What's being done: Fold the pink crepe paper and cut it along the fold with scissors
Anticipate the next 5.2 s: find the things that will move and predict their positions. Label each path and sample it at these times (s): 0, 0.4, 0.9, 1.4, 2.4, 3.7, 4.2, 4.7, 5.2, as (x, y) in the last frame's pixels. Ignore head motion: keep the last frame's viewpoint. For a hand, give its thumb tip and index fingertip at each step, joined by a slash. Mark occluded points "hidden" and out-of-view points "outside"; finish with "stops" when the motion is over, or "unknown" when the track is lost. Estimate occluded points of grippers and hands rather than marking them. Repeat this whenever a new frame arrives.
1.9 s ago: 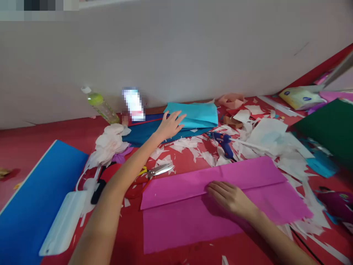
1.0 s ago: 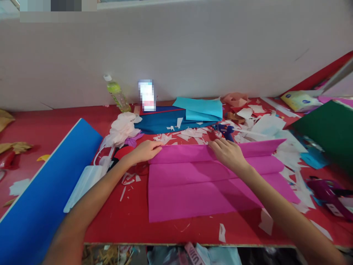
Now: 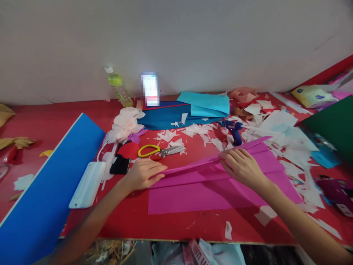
pink crepe paper sheet: (216, 184) (219, 184) (218, 181) (216, 176) (226, 171) (232, 175) stops
scissors with yellow and red handles: (161, 152) (161, 152) (161, 152) (159, 152) (153, 150) hidden (131, 189) (135, 190) (136, 190)
left hand: (161, 173)/(166, 170) (163, 172)/(164, 168) (176, 176)/(178, 159) (164, 150)/(166, 151) (149, 162)/(151, 153) unknown
right hand: (221, 159)/(218, 156) (227, 157)/(223, 156) (228, 155)/(223, 154) (224, 148)/(221, 145) (206, 185)/(198, 169) (176, 188)/(169, 173) (174, 196)/(169, 171) stops

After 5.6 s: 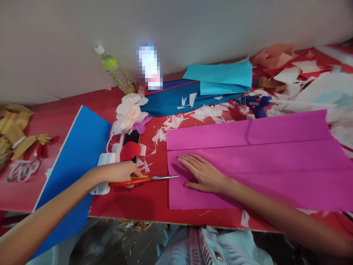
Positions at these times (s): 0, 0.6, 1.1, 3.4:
scissors with yellow and red handles: (148, 179) (148, 178) (151, 177) (165, 177)
left hand: (133, 185)/(140, 188) (136, 181)/(139, 187) (139, 179)/(143, 185) (149, 181)/(152, 184)

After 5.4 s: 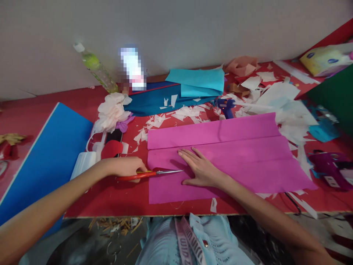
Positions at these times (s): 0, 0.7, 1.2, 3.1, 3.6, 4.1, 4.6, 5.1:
scissors with yellow and red handles: (154, 174) (158, 173) (163, 174) (171, 174) (173, 173) (170, 174) (175, 171) (176, 171)
left hand: (136, 179)/(139, 181) (140, 179)/(140, 184) (144, 180)/(144, 182) (155, 180)/(155, 183) (159, 178)/(155, 182) (153, 179)/(153, 182) (160, 173)/(157, 178) (160, 177)/(159, 179)

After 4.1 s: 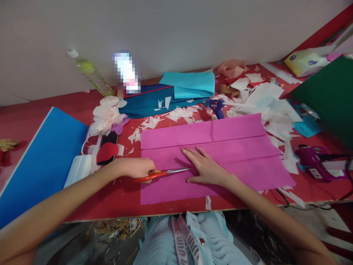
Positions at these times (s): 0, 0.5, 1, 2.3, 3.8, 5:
scissors with yellow and red handles: (165, 173) (170, 170) (171, 170) (175, 170) (176, 170) (183, 168)
left hand: (148, 179)/(148, 182) (156, 172)/(153, 177) (155, 177)/(155, 179) (160, 174)/(158, 178) (162, 173)/(159, 176) (169, 169)/(166, 172)
right hand: (188, 181)/(182, 150) (187, 180)/(182, 149) (195, 178)/(191, 148) (197, 178)/(193, 148) (202, 176)/(199, 147) (201, 176)/(199, 147)

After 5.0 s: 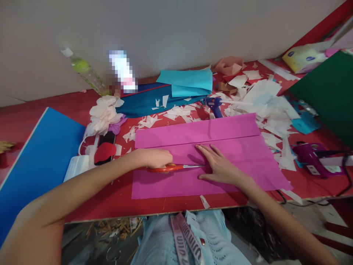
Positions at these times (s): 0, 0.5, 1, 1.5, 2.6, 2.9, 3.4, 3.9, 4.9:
scissors with yellow and red handles: (180, 167) (174, 168) (180, 169) (183, 168) (188, 168) (189, 169) (190, 168) (193, 168) (197, 168)
left hand: (166, 168)/(163, 172) (159, 171)/(156, 173) (166, 171)/(162, 172) (171, 169)/(167, 172) (174, 172)/(169, 175) (173, 176)/(168, 178) (175, 175)/(170, 176) (178, 172)/(172, 174) (183, 172)/(177, 173)
right hand: (199, 175)/(196, 146) (196, 176)/(194, 146) (204, 175)/(205, 146) (204, 175)/(205, 146) (205, 176)/(207, 146) (211, 175)/(214, 148) (210, 175)/(213, 147) (211, 176)/(214, 147) (211, 176)/(215, 145)

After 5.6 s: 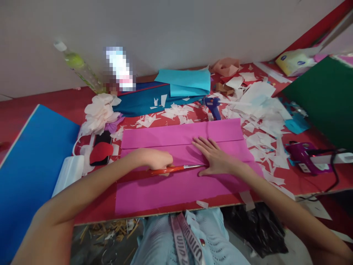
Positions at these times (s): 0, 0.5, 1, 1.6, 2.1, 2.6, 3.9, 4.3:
pink crepe paper sheet: (186, 162) (175, 164) (174, 163) (175, 162) (175, 160) (175, 161) (175, 160) hidden
scissors with yellow and red handles: (181, 168) (163, 171) (170, 171) (179, 171) (179, 171) (181, 170) (187, 169) (191, 168)
left hand: (167, 173)/(162, 176) (148, 177)/(145, 181) unknown
right hand: (199, 175)/(192, 143) (189, 175)/(183, 143) (205, 180)/(204, 150) unknown

